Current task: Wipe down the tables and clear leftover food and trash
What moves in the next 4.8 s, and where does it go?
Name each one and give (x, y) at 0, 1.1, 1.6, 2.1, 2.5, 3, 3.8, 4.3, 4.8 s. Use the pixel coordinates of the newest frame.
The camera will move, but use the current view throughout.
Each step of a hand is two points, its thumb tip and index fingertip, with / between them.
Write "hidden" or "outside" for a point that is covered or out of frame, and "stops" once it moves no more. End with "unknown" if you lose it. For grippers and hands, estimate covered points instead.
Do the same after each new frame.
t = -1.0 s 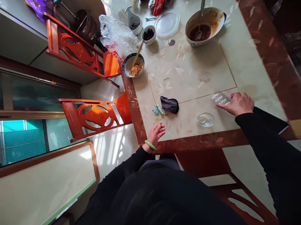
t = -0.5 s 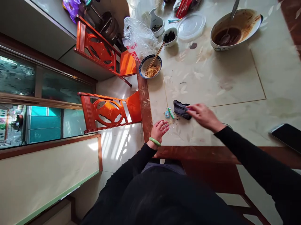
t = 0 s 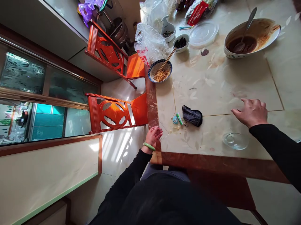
blue-and-white patterned bowl: (160, 71) (160, 71) (163, 72) (156, 79) (153, 110) (150, 126) (134, 133) (146, 132) (146, 130)
pair of wooden chopsticks: (166, 62) (169, 56) (179, 75) (170, 79) (176, 99) (255, 143) (243, 143) stops
dark wiping cloth: (192, 116) (192, 116) (192, 116) (192, 116) (192, 116) (192, 116) (191, 112) (166, 121) (197, 126)
green and yellow wrapper: (179, 119) (179, 119) (179, 119) (179, 119) (179, 119) (179, 119) (179, 119) (162, 127) (160, 129)
small blue wrapper: (175, 119) (175, 119) (175, 119) (175, 119) (175, 119) (175, 119) (175, 119) (158, 126) (155, 124)
left hand: (158, 124)/(157, 127) (142, 88)/(142, 92) (155, 69)/(150, 69) (153, 76)/(151, 77) (149, 106)/(148, 104) (146, 125)/(144, 122) (131, 133)/(129, 131) (143, 131)/(141, 129) (143, 128)/(142, 127)

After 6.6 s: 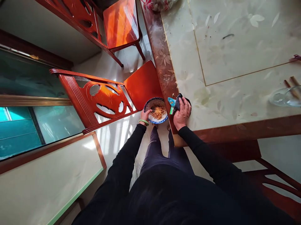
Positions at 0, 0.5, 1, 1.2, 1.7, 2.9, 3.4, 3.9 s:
dark wiping cloth: (181, 102) (163, 107) (164, 100) (163, 110) (163, 122) (192, 100) (184, 100) (205, 115)
green and yellow wrapper: (172, 109) (161, 115) (163, 113) hidden hidden (164, 120) (164, 119) (161, 117)
small blue wrapper: (171, 101) (156, 108) (157, 105) (158, 104) (160, 114) (160, 111) (160, 111) (157, 108)
right hand: (178, 111)/(178, 98) (167, 113)/(164, 102) (164, 105)/(159, 95) (169, 117)/(163, 107) (164, 128)/(163, 117) (190, 106)/(194, 97) (184, 106)/(188, 95) (197, 114)/(209, 107)

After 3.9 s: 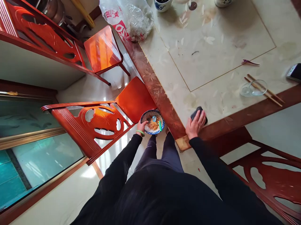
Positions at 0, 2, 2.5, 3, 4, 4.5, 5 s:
blue-and-white patterned bowl: (152, 122) (137, 98) (130, 93) (135, 92) (136, 90) (136, 92) (137, 93)
dark wiping cloth: (198, 115) (171, 72) (199, 66) (162, 61) (167, 59) (154, 63) (140, 79)
green and yellow wrapper: (160, 126) (146, 99) (138, 95) (143, 95) (144, 93) (145, 94) (145, 96)
small blue wrapper: (154, 119) (139, 94) (131, 89) (137, 88) (139, 87) (139, 88) (139, 89)
left hand: (148, 120)/(145, 117) (133, 95)/(130, 96) (125, 91)/(122, 91) (131, 89)/(128, 90) (132, 88)/(131, 88) (133, 90)/(131, 89) (133, 91)/(131, 90)
right hand: (191, 116)/(199, 109) (169, 79)/(166, 70) (192, 70)/(198, 60) (161, 67)/(156, 60) (168, 63)/(163, 56) (158, 69)/(151, 61) (147, 82)/(139, 76)

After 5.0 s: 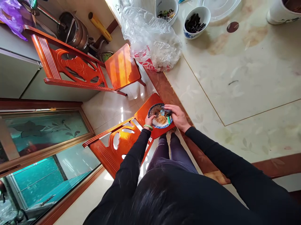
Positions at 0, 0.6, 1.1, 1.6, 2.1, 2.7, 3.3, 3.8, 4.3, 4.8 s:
blue-and-white patterned bowl: (160, 116) (159, 115) (157, 112) (149, 121) (173, 110) (188, 96) (188, 96) (191, 94) stops
dark wiping cloth: (167, 111) (191, 73) (162, 105) (216, 104) stops
green and yellow wrapper: (169, 120) (167, 118) (165, 114) (159, 122) (185, 114) (198, 97) (183, 101) (185, 101) (200, 103) (202, 108)
small blue wrapper: (162, 112) (160, 112) (159, 109) (151, 117) (174, 104) (187, 92) (189, 92) (192, 91) (188, 90) (185, 88)
clear plastic blister tray: hidden hidden hidden hidden hidden hidden hidden (180, 91) (190, 95) (191, 109)
left hand: (156, 115)/(154, 112) (154, 114)/(151, 112) (152, 110)/(149, 109) (145, 121)/(140, 118) (165, 108)/(161, 105) (178, 97)/(173, 95) (170, 97)/(166, 94) (186, 93)/(178, 95) (180, 94)/(186, 93) (183, 91)/(185, 89)
right hand: (174, 112)/(165, 107) (191, 79)/(187, 71) (168, 106)/(159, 103) (174, 129)/(173, 118) (186, 119)/(186, 115) (204, 103)/(203, 102) (182, 108)/(186, 109) (178, 109)/(178, 106) (197, 104)/(194, 100) (206, 104)/(196, 103)

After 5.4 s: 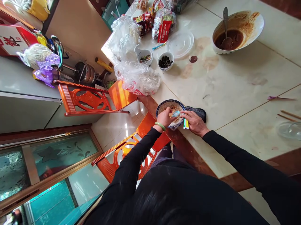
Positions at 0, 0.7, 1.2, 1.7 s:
green and yellow wrapper: (186, 123) (177, 118) (173, 115) (198, 110)
small blue wrapper: (176, 114) (173, 117) (185, 116) (209, 105)
clear plastic blister tray: (176, 124) (174, 126) (174, 126) (198, 120)
left hand: (175, 118)/(173, 113) (173, 117)/(172, 112) (177, 118)/(172, 113) (150, 90)/(138, 85)
right hand: (186, 120)/(178, 118) (178, 117)/(170, 110) (179, 115)/(176, 107) (199, 109)/(203, 105)

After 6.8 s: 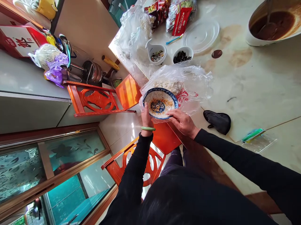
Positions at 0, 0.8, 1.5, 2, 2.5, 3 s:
blue-and-white patterned bowl: (160, 103) (156, 97) stops
green and yellow wrapper: (253, 134) (253, 134) (255, 135) (254, 137) (248, 139) (248, 139)
right hand: (170, 116)/(166, 115) (173, 111)/(178, 114) (249, 134)/(262, 133) (246, 138)/(264, 135) (260, 143)/(276, 141) outside

